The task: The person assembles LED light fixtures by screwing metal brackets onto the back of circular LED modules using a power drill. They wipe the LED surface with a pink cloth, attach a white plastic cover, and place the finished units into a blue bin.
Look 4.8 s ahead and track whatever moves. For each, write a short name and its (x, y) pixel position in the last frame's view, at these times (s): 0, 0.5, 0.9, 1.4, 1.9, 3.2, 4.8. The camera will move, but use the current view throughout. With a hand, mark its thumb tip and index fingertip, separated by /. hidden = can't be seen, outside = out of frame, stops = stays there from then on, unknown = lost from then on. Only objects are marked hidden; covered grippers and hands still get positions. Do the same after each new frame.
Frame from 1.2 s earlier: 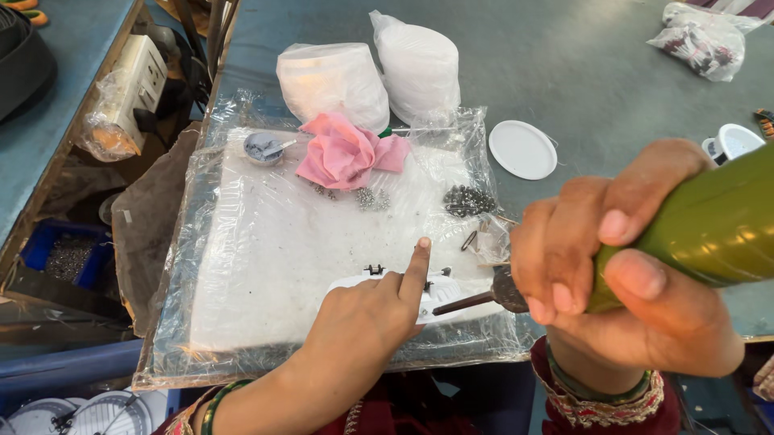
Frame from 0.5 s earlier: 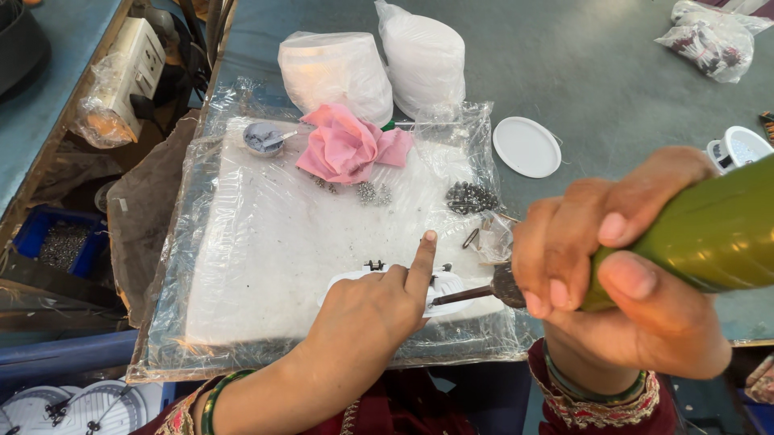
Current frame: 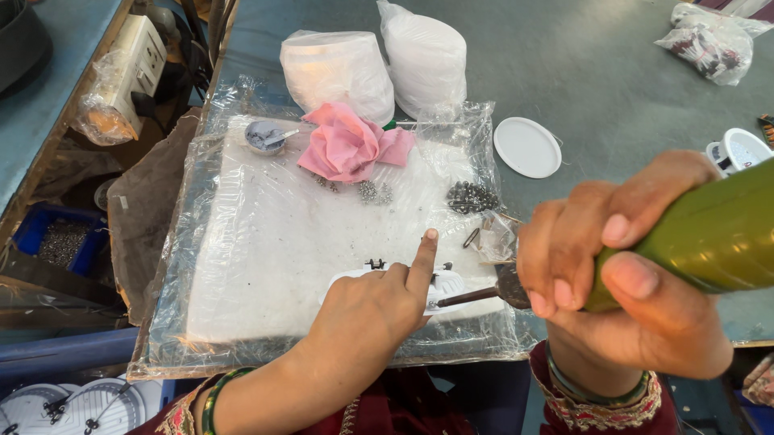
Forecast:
green electric screwdriver: (677, 242) (684, 237) (698, 142) (654, 128) (632, 145) (627, 172) hidden
round white LED light fixture: (394, 291) (394, 291) (371, 249) (344, 266) (360, 256) (360, 254) (305, 256)
left hand: (421, 319)/(426, 234) (424, 321)/(426, 234) (375, 238)/(349, 174) (331, 224)/(320, 225) (429, 298)/(431, 262) (433, 304)/(424, 261) (298, 222)/(281, 215)
right hand: (637, 263)/(628, 229) (657, 253)/(654, 224) (679, 141)/(676, 147) (596, 154)/(596, 149) (563, 175)/(563, 173) (561, 209)/(555, 202) (442, 399)/(456, 391)

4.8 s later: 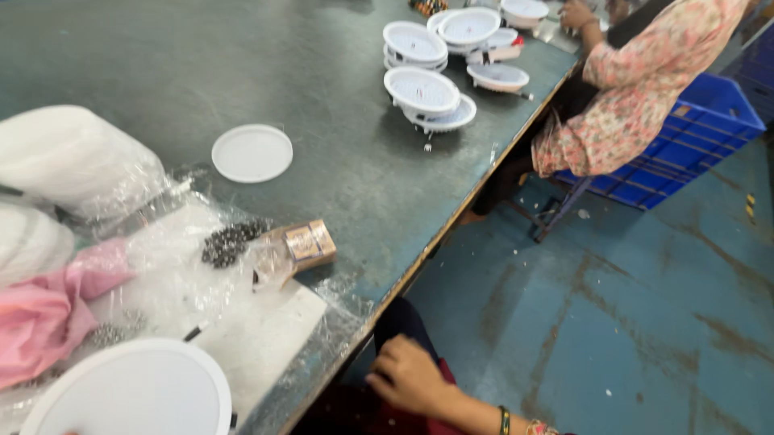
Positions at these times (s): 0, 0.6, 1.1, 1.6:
left hand: (92, 382)/(71, 389) (82, 400)/(65, 405) unknown
right hand: (368, 388)/(376, 370) (336, 337)/(336, 316) (372, 295)/(366, 291) (368, 279)/(374, 282)

